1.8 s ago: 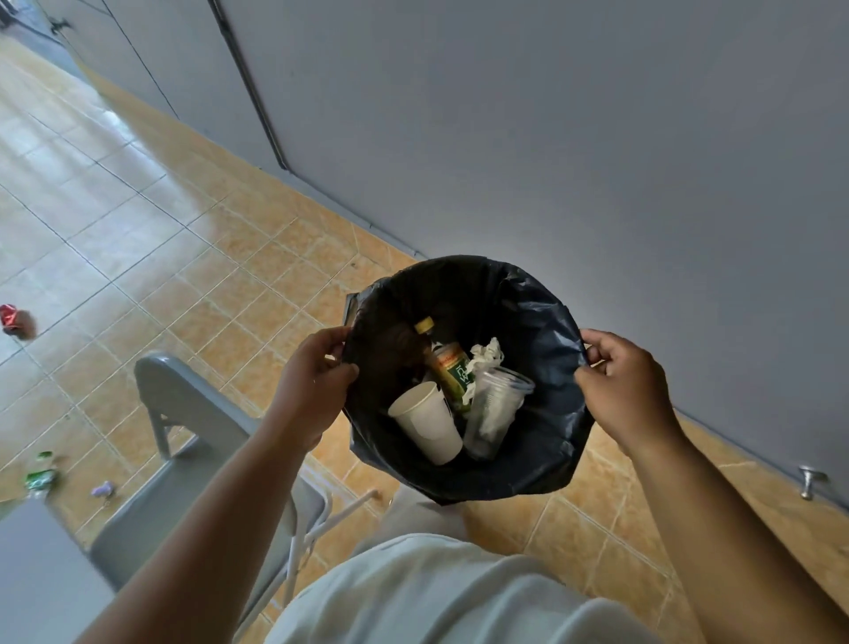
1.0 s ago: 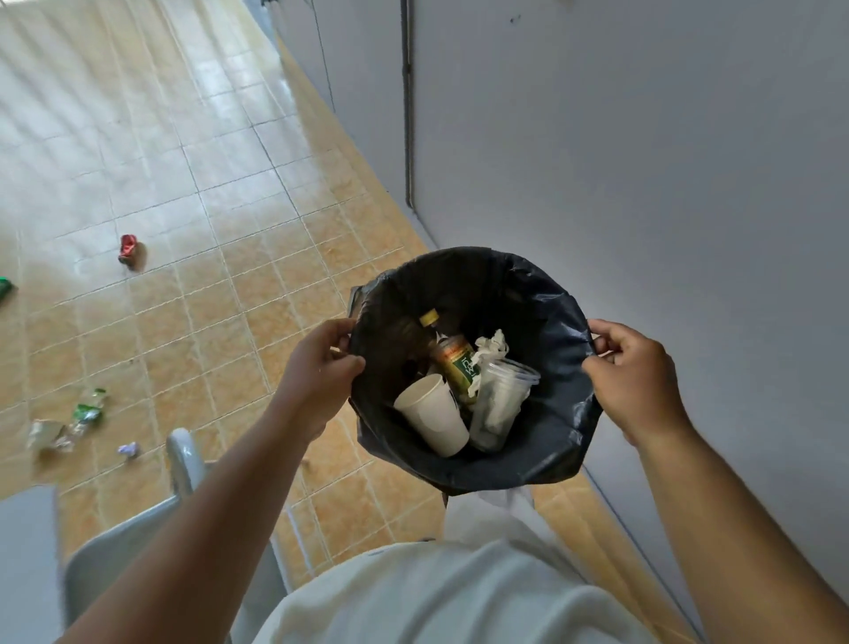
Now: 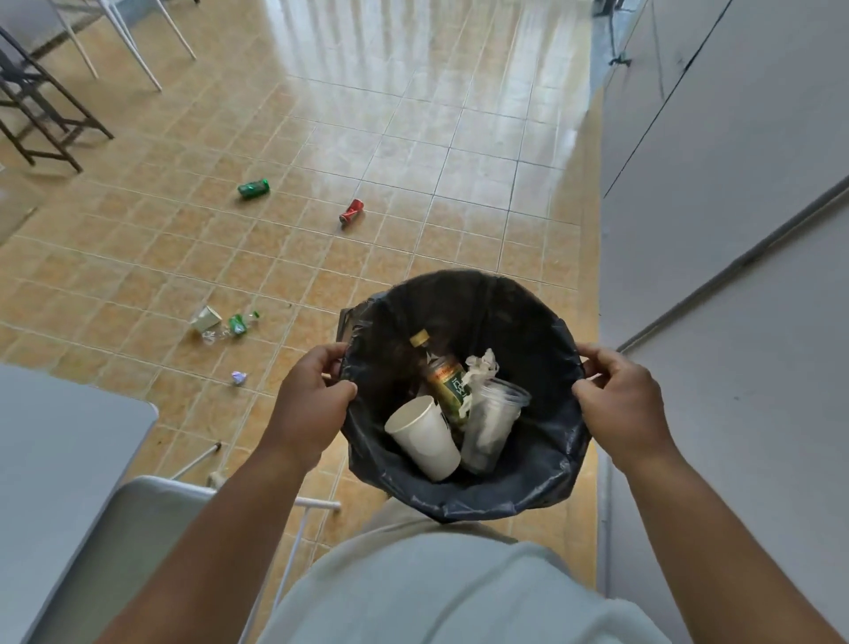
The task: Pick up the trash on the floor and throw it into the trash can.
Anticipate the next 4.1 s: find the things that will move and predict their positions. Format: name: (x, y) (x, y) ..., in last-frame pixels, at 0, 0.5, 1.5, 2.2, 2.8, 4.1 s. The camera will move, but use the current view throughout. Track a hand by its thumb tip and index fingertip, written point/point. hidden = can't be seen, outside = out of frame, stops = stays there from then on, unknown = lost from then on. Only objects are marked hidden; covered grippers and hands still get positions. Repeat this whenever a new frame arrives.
trash can with black liner: (464, 394) (401, 246) (263, 137) (139, 136) (157, 221) (143, 350)
left hand: (348, 384)/(360, 347) (308, 266)/(315, 232) (210, 202)/(189, 177) (101, 191)/(75, 186) (154, 271)/(132, 273) (140, 392)/(122, 393)
right hand: (580, 380)/(569, 345) (497, 233)/(480, 207) (319, 110)/(291, 100) (194, 110)/(168, 105) (180, 185)/(158, 189) (142, 315)/(128, 319)

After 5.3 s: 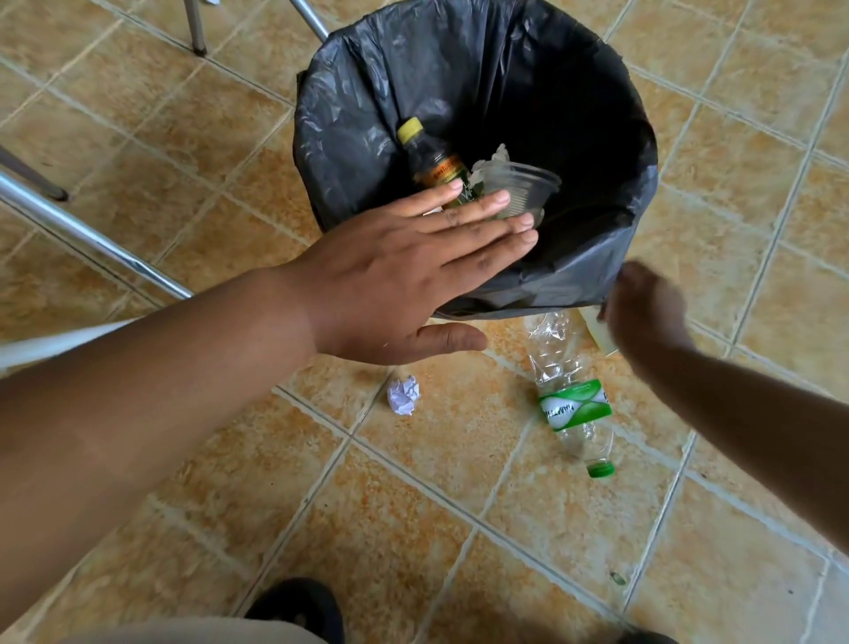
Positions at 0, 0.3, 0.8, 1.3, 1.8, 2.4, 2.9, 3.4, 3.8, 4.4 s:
crumpled pale purple paper ball: (403, 394) (403, 394) (394, 426) (651, 146) (520, 158) stops
clear plastic bottle with green label: (570, 394) (570, 394) (570, 394) (570, 394) (570, 394) (570, 394) (570, 394) (687, 258) (617, 228) (479, 169)
left hand: (492, 332)/(526, 219) (488, 309)/(526, 218) (481, 296)/(528, 221) (486, 302)/(514, 223) (489, 312)/(518, 218) (485, 309)/(518, 217) (489, 316)/(521, 217) (490, 318)/(520, 218) stops
right hand: (614, 273)/(597, 290) (450, 411)/(442, 394) (402, 419)/(372, 398) (626, 178)/(666, 112) (553, 123)/(587, 44) (578, 323)/(592, 291) (540, 409)/(543, 341) (651, 250)/(698, 178) unknown

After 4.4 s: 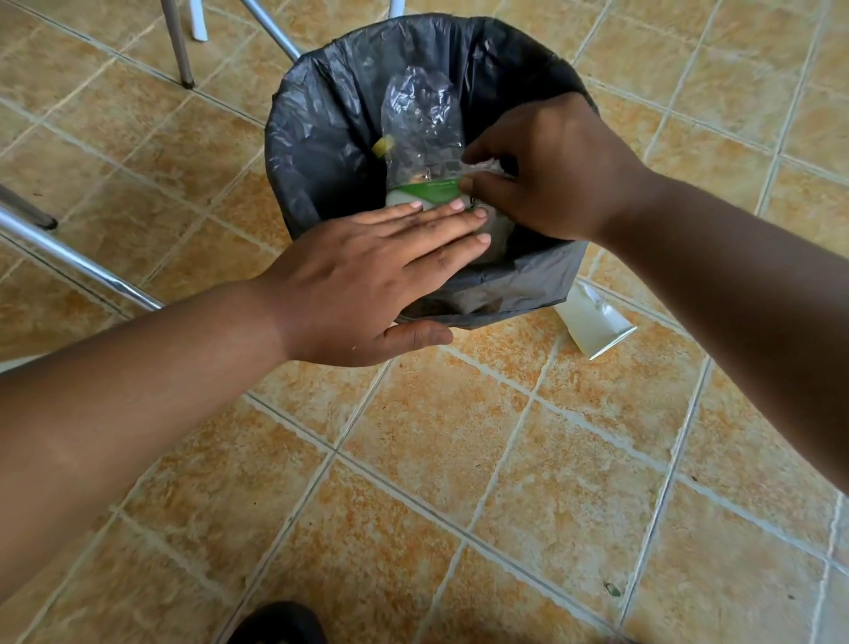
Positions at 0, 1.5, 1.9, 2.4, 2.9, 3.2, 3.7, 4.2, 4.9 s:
trash can with black liner: (432, 167) (432, 167) (432, 167) (432, 167) (432, 167) (432, 167) (451, 170) outside hidden
white paper cup: (594, 321) outside (489, 118) (498, 127) (498, 127) (498, 127) (513, 139) outside hidden
left hand: (456, 325)/(480, 219) (455, 327)/(479, 226) (454, 329)/(477, 224) (455, 322)/(476, 222) (388, 167)/(392, 119) (284, 154)/(262, 119) (295, 164)/(295, 133) (499, 254)/(599, 147) unknown
right hand: (463, 169)/(469, 148) outside (487, 140)/(508, 70) (565, 105)/(596, 51) (593, 138)/(595, 98) (589, 141)/(569, 125) (599, 173)/(583, 135) outside unknown

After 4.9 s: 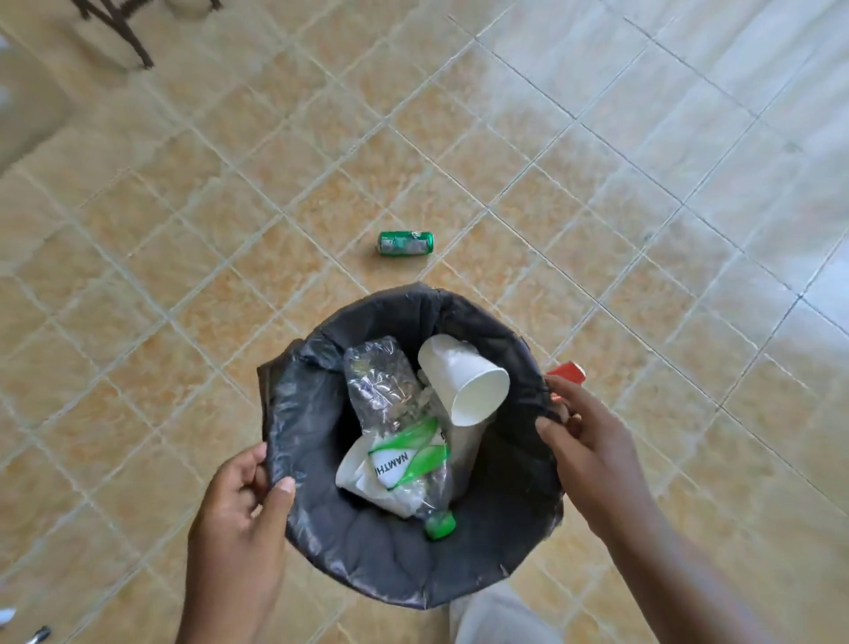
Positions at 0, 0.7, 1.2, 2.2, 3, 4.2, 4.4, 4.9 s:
trash can with black liner: (413, 445) (481, 323) (520, 282) (546, 243) stops
clear plastic bottle with green label: (401, 436) (471, 314) (506, 287) (535, 242) (544, 222) stops
white paper cup: (464, 380) (529, 308) (551, 284) (578, 240) stops
green Sprite can: (405, 243) (405, 243) (405, 243) (405, 243) (405, 243) (444, 196) (485, 153) (533, 233)
left hand: (291, 482)/(280, 447) (400, 297)/(406, 280) (460, 254)/(465, 245) (491, 201)/(495, 199) (493, 199)/(496, 186) (437, 213)/(424, 194) (480, 166)/(462, 137) (519, 226)/(539, 196)
right hand: (536, 422)/(535, 381) (559, 372)/(571, 342) (580, 326)/(585, 300) (612, 265)/(616, 254) (485, 283)/(501, 243) stops

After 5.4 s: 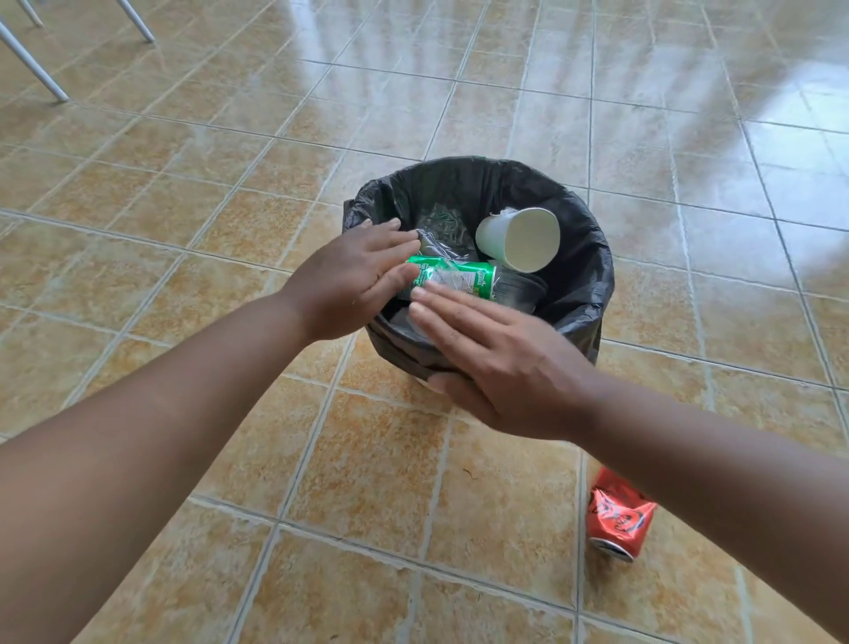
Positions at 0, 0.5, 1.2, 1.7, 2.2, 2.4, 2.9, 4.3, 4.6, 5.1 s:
trash can with black liner: (479, 270) (479, 270) (479, 270) (479, 270) (479, 270) (479, 270) (479, 270) (478, 272) (475, 289) (415, 616)
clear plastic bottle with green label: (447, 242) (447, 242) (447, 242) (447, 242) (447, 242) (447, 242) (447, 242) (453, 246) (448, 267) (363, 526)
white paper cup: (519, 239) (519, 239) (519, 239) (519, 239) (519, 239) (519, 239) (519, 239) (504, 236) (494, 254) (513, 462)
green Sprite can: (447, 277) (447, 277) (447, 277) (447, 277) (447, 277) (447, 277) (447, 277) (436, 279) (432, 301) outside
dented red Coca-Cola can: (621, 509) (621, 509) (621, 509) (649, 393) (592, 184) (529, 262) (520, 263) (521, 275) (528, 300) outside
left hand: (412, 267)/(417, 242) (461, 312)/(458, 245) (549, 427)/(549, 323) (548, 429)/(551, 323) (551, 428)/(554, 323) (551, 428)/(555, 323) (551, 431)/(554, 324) (347, 245)/(354, 236) (336, 271)/(348, 257) (18, 633)/(78, 501)
right hand: (433, 363)/(421, 297) (559, 307)/(579, 243) (618, 407)/(646, 396) (646, 369)/(664, 359) (595, 161)/(622, 101) (539, 243)/(527, 188) (564, 248)/(588, 178) (594, 260)/(586, 251) (605, 283)/(594, 268) (777, 637)/(740, 531)

